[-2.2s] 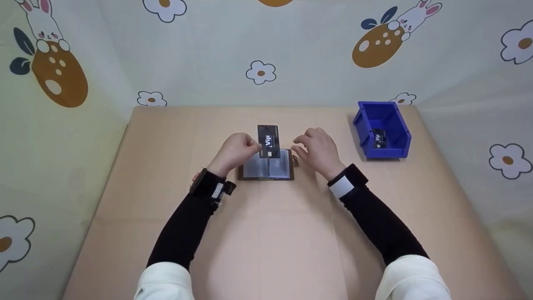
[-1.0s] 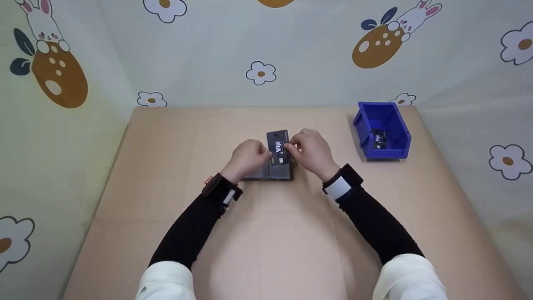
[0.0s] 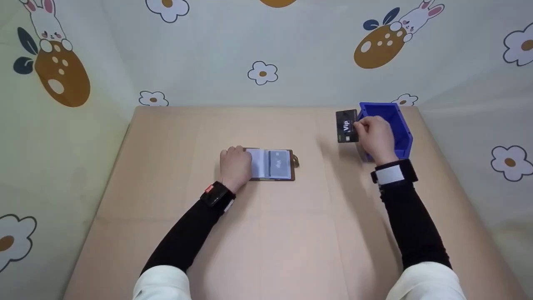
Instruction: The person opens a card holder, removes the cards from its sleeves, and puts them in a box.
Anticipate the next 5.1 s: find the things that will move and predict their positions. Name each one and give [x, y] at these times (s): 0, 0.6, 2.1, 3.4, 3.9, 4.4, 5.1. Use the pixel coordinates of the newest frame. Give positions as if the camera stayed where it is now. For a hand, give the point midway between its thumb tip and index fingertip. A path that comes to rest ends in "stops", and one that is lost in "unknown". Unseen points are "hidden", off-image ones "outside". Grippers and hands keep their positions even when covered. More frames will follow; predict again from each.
black VIP card: [347, 126] [392, 125] [380, 139] stops
right hand: [354, 127] [401, 126] [331, 138] [284, 161] [284, 163] [282, 166] [275, 166]

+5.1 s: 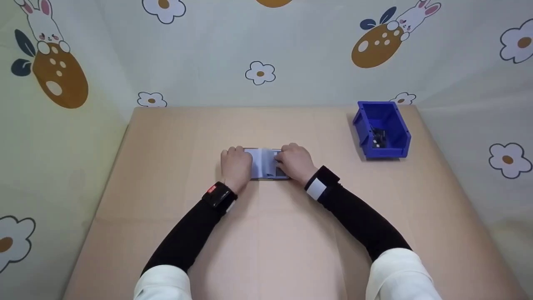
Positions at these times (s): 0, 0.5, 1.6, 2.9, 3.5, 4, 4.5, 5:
left hand: [241, 166] [241, 166] [259, 170] [244, 166] [238, 169] stops

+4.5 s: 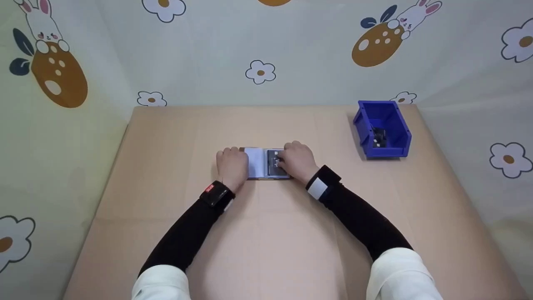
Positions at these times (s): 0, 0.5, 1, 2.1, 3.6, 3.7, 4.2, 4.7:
left hand: [237, 167] [238, 166] [238, 166] [256, 162] [261, 167] [261, 168] [263, 168] [257, 168]

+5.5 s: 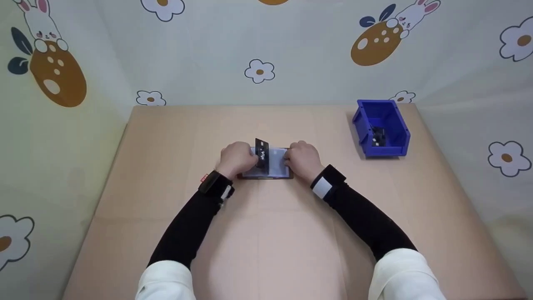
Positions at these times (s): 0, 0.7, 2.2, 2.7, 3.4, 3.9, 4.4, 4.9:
black VIP card: [262, 156] [265, 142] [275, 144] [299, 136] [370, 116] [388, 123] [378, 136] [378, 136]
left hand: [246, 162] [248, 151] [260, 156] [250, 159] [243, 164] stops
right hand: [283, 165] [286, 153] [282, 149] [306, 140] [376, 121] [397, 125] [389, 124] [366, 120]

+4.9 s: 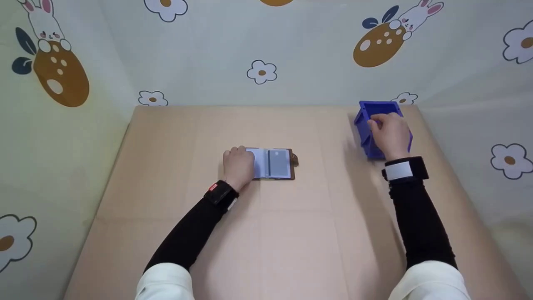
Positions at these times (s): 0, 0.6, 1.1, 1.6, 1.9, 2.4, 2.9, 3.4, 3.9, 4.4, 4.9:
left hand: [245, 166] [245, 165] [245, 167] [245, 166] [245, 166] [245, 167] [244, 167] [245, 167] [245, 167] [251, 167] [262, 174]
right hand: [368, 121] [321, 133] [297, 150] [285, 161] [283, 163] [283, 164] [279, 166] [275, 166] stops

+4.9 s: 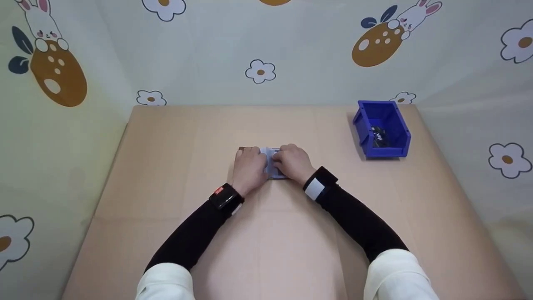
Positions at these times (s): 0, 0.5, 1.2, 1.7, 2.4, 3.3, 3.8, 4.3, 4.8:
left hand: [261, 173] [261, 173] [260, 172] [249, 169] [238, 167] [238, 164] [238, 164] [238, 164] [252, 161]
right hand: [271, 166] [271, 165] [279, 156] [279, 157] [279, 158] [282, 160] stops

